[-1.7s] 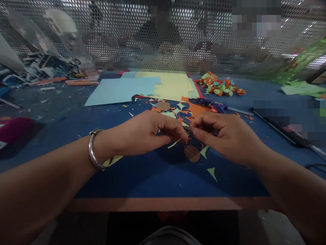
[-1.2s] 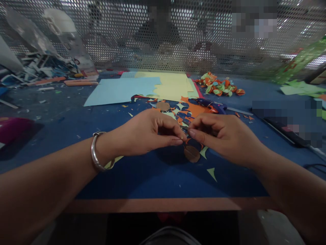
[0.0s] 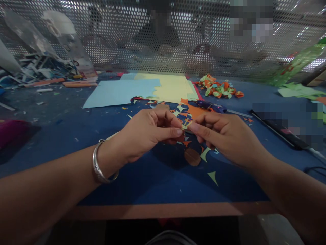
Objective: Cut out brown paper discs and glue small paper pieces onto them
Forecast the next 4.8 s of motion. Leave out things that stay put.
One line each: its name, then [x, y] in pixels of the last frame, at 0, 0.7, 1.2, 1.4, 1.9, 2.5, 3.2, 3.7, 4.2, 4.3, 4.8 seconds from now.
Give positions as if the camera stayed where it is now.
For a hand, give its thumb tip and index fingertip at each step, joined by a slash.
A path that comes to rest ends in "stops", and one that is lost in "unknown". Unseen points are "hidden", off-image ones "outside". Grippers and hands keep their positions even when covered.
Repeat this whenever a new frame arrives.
thin yellow paper strip: [185, 127] [187, 128] [190, 128] [190, 129] [188, 132] [185, 135] [186, 128] [187, 126] [188, 130] stops
left hand: [186, 132]/[180, 129] [194, 135]/[186, 134] [195, 135]/[191, 138] [195, 138]/[188, 141] [196, 143]/[187, 140] [195, 144]/[183, 137] [191, 130]/[180, 124] [193, 133]/[184, 132] [190, 137]/[184, 139] [189, 139]/[183, 140] [187, 141]/[181, 141]
right hand: [188, 125]/[193, 137] [189, 130]/[190, 138] [191, 131]/[192, 138] [191, 132]/[193, 138] [188, 133]/[190, 139] [186, 134]/[189, 140] [188, 130]/[190, 138] [189, 130]/[190, 137] [189, 131]/[190, 137] [190, 131]/[190, 137] [188, 134]/[189, 139]

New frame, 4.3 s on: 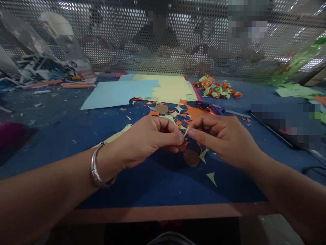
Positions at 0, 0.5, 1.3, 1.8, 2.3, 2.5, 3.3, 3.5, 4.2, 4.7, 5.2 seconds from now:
thin yellow paper strip: [186, 132] [186, 133] [185, 134] [186, 137] [185, 140] [184, 139] [184, 132] [182, 134] [180, 123] [185, 96] [172, 101]
left hand: [187, 140]/[181, 141] [185, 142]/[179, 142] [191, 143]/[181, 144] [189, 144]/[179, 137] [184, 150]/[178, 143] [183, 139]/[175, 137] [186, 140]/[177, 133] [187, 139]/[176, 132] [183, 130]/[180, 121] [192, 107]/[188, 107] [178, 107]/[174, 106]
right hand: [188, 132]/[189, 138] [187, 135]/[187, 140] [186, 134]/[188, 140] [188, 133]/[190, 140] [188, 132]/[192, 140] [188, 133]/[191, 141] [187, 130]/[189, 140] [182, 136]/[187, 141] [199, 115]/[203, 122] [213, 130]/[213, 134] [193, 157]/[191, 155]

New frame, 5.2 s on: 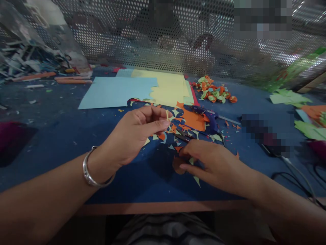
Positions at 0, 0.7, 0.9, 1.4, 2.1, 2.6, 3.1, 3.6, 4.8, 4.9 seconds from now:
thin yellow paper strip: [168, 116] [161, 109] [155, 104] [165, 115] [175, 130] [175, 133] [176, 136] [174, 148] [173, 152] [172, 151]
thin blue pen refill: hidden hidden hidden hidden [193, 125] [187, 134] [186, 137] [191, 144] [193, 149] [193, 149]
left hand: [173, 122]/[169, 120] [167, 114]/[163, 115] [162, 109]/[157, 109] [170, 120]/[166, 121] [179, 136]/[176, 136] [178, 139]/[176, 138] [178, 143]/[177, 141] [184, 125]/[177, 147] [185, 142]/[180, 153] [183, 142]/[178, 152]
right hand: [183, 163]/[182, 159] [195, 141]/[196, 142] [197, 137]/[198, 139] [198, 130]/[200, 133] [202, 132]/[201, 131] [201, 142]/[197, 141] [200, 144]/[196, 144] [198, 149]/[194, 151] [199, 153]/[196, 156] [199, 153]/[196, 156]

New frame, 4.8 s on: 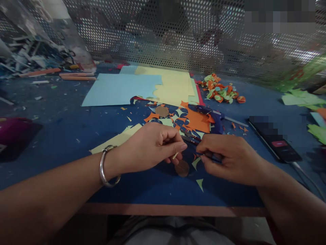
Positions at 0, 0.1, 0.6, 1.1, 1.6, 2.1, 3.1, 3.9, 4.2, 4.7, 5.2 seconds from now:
thin yellow paper strip: [176, 155] [175, 154] [176, 156] [177, 157] [179, 152] [177, 156] [181, 141] [182, 140] [177, 131] [174, 123] [179, 128]
thin blue pen refill: [197, 152] [197, 153] [195, 152] [194, 152] [195, 153] [194, 153] [191, 145] [191, 144] [193, 142] [204, 132] [215, 126]
left hand: [189, 145]/[183, 156] [187, 145]/[182, 155] [189, 147]/[187, 148] [187, 151]/[191, 146] [190, 143]/[194, 138] [188, 151]/[193, 137] [183, 151]/[185, 127] [186, 145]/[183, 135] [182, 135]/[177, 127] [178, 126]/[171, 124] [183, 130]/[176, 131]
right hand: [203, 157]/[200, 160] [203, 157]/[200, 160] [198, 156]/[198, 159] [195, 156]/[198, 160] [196, 156]/[202, 161] [195, 157]/[200, 161] [195, 151]/[199, 157] [197, 149]/[201, 156] [198, 148]/[203, 154] [206, 137]/[208, 143] [211, 132]/[213, 136]

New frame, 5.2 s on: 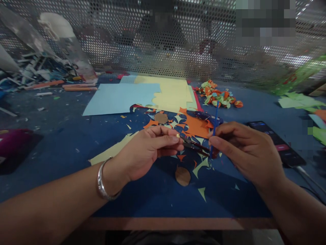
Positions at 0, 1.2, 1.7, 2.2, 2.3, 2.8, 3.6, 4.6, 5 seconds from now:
thin yellow paper strip: [178, 135] [192, 157] [193, 157] [192, 155] [191, 155] [185, 142] [193, 152] [187, 142] hidden
thin blue pen refill: [214, 133] [194, 147] [196, 147] [197, 145] [197, 145] [211, 141] [203, 143] [206, 142] [208, 141]
left hand: [182, 137]/[175, 138] [196, 157]/[188, 160] [200, 158]/[188, 161] [195, 156]/[186, 160] [195, 156]/[186, 160] [189, 141]/[184, 152] [193, 149]/[187, 157] [192, 143]/[185, 140] [180, 139]/[180, 137]
right hand: [209, 139]/[212, 143] [195, 156]/[196, 159] [197, 156]/[199, 162] [196, 154]/[200, 160] [195, 155]/[199, 161] [203, 147]/[204, 150] [196, 151]/[203, 158] [199, 145]/[201, 148] [200, 143]/[202, 147]

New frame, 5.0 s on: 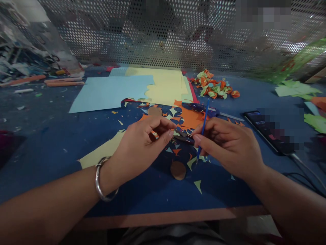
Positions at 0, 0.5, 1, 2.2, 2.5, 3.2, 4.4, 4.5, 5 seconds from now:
thin yellow paper strip: hidden hidden hidden hidden hidden [189, 135] [184, 136] [184, 137] [180, 138]
thin blue pen refill: [202, 134] [205, 131] [205, 132] [202, 133] [202, 132] [200, 144] [195, 137] stops
left hand: [173, 133]/[174, 131] [167, 139]/[168, 137] [166, 134]/[166, 135] [168, 134]/[169, 138] [180, 129]/[179, 131] [178, 139]/[182, 139] [188, 135]/[186, 141] [187, 134]/[185, 141] [187, 133]/[181, 141]
right hand: [194, 136]/[197, 140] [199, 136]/[201, 140] [199, 138]/[202, 142] [197, 138]/[202, 144] [194, 136]/[201, 140] [189, 144]/[196, 146] [186, 140]/[192, 144] stops

